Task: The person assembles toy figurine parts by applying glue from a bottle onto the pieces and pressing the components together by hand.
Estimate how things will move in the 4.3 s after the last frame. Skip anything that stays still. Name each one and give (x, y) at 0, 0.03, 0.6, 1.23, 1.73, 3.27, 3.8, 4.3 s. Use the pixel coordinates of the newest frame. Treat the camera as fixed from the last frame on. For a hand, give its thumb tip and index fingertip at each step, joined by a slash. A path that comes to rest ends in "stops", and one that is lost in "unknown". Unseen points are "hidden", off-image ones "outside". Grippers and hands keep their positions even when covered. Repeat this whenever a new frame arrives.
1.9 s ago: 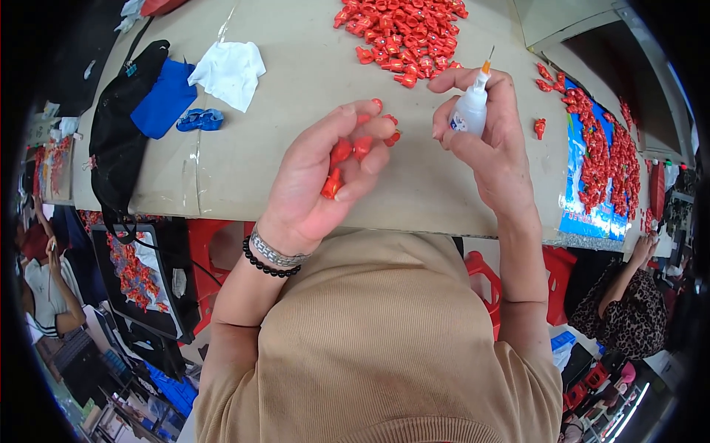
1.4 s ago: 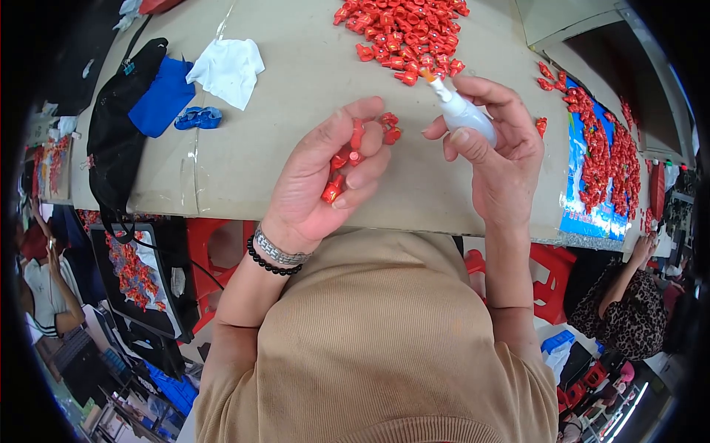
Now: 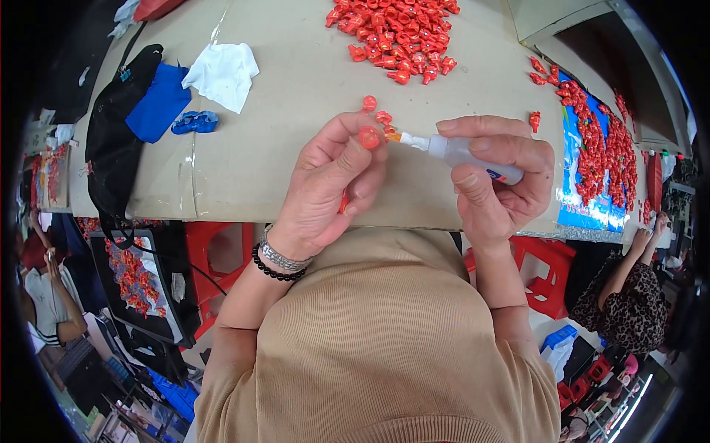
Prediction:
handful of red figurine parts: (343, 202) (343, 202) (346, 203) (345, 201) (344, 201) (340, 195) (357, 190) (357, 192)
left hand: (361, 134)/(376, 134) (360, 134)/(376, 135) (363, 140)/(379, 133) (363, 137)/(378, 137) (364, 135)/(374, 131) (353, 125)/(367, 121) (345, 126)/(378, 139) (348, 128)/(381, 142)
right hand: (454, 163)/(481, 146) (452, 163)/(480, 146) (445, 163)/(471, 145) (445, 163)/(473, 145) (445, 160)/(473, 144) (447, 163)/(479, 147) (449, 161)/(474, 143) (437, 164)/(466, 142)

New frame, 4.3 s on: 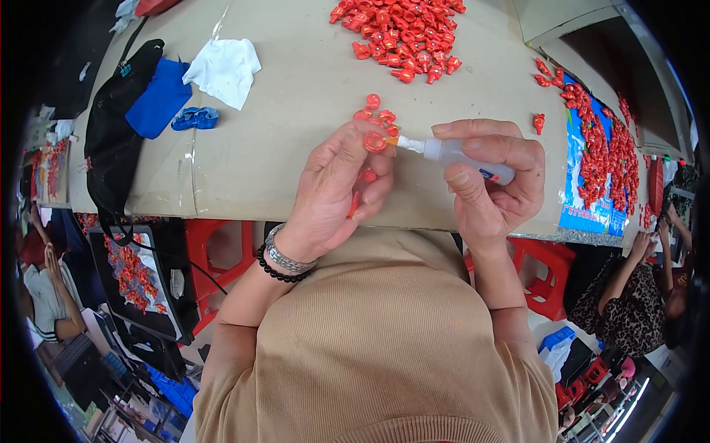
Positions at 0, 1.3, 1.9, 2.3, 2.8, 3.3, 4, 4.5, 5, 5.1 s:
glue bottle with needle tip: (463, 156) (468, 158) (472, 153) (469, 150) (474, 147) (468, 149) stops
left hand: (351, 127)/(384, 141) (347, 125)/(377, 138) (356, 129)/(377, 126) (357, 129)/(377, 125) (359, 132)/(381, 128) (358, 133)/(382, 130) stops
right hand: (441, 166)/(471, 144) (450, 164)/(477, 149) (476, 157)/(495, 138) (477, 154)/(491, 134) (475, 151)/(495, 134) (476, 152)/(490, 134) (466, 151)/(485, 135) stops

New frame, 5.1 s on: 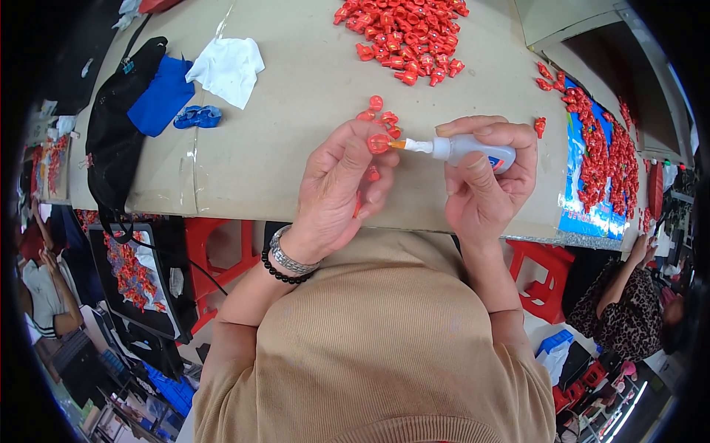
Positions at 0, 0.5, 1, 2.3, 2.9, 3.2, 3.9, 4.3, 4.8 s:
glue bottle with needle tip: (467, 151) (474, 149) (475, 150) (468, 151) (474, 149) (470, 151) (499, 109) (482, 88) (400, 104)
red figurine part with round base: (377, 144) (378, 145) (370, 142) (380, 146) (371, 141) (367, 141) (361, 140) (346, 130) (317, 125)
handful of red figurine parts: (363, 190) (363, 192) (362, 189) (369, 185) (363, 189) (361, 188) (355, 186) (337, 183) (303, 181)
left hand: (352, 134)/(385, 136) (351, 134)/(386, 142) (344, 129)/(382, 139) (353, 134)/(387, 143) (342, 128)/(382, 141) (341, 128)/(379, 141) (336, 128)/(373, 142) (320, 126)/(353, 122) (283, 122)/(311, 117)
right hand: (471, 152)/(488, 136) (476, 151)/(495, 134) (480, 151)/(495, 135) (470, 151)/(488, 134) (477, 152)/(494, 135) (474, 154)/(490, 136) (499, 113)/(514, 91) (450, 96)/(465, 72) (392, 108)/(376, 94)

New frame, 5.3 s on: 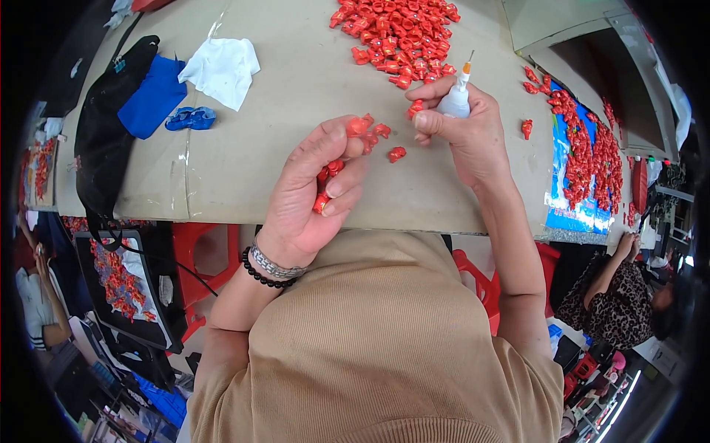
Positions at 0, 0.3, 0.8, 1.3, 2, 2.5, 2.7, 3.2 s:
glue bottle with needle tip: (454, 102) (453, 112) (457, 117) (448, 127) (443, 147) (443, 154) (451, 154) (451, 176)
red figurine part with round base: (356, 127) (376, 137) (380, 133) (381, 143) (385, 159) (394, 154) (390, 144) (390, 153)
red figurine part: (417, 110) (416, 127) (408, 130) (394, 140) (394, 155) (401, 151) (406, 143) (403, 154)
handful of red figurine parts: (326, 185) (347, 189) (350, 188) hidden hidden (347, 165) (344, 169) (345, 177)
left hand: (329, 128)/(353, 121) (348, 129)/(364, 143) (357, 127)/(369, 143) (365, 135)/(366, 152) (377, 148)/(371, 160) (386, 151)/(383, 156) (384, 152)/(378, 142) (383, 157)/(385, 142)
right hand: (412, 117)/(414, 100) (412, 131)/(417, 118) (411, 125)/(411, 119) (398, 136)/(403, 132) (392, 153)/(412, 155) (393, 156)/(412, 149) (397, 151)/(412, 137) (395, 165)/(414, 153)

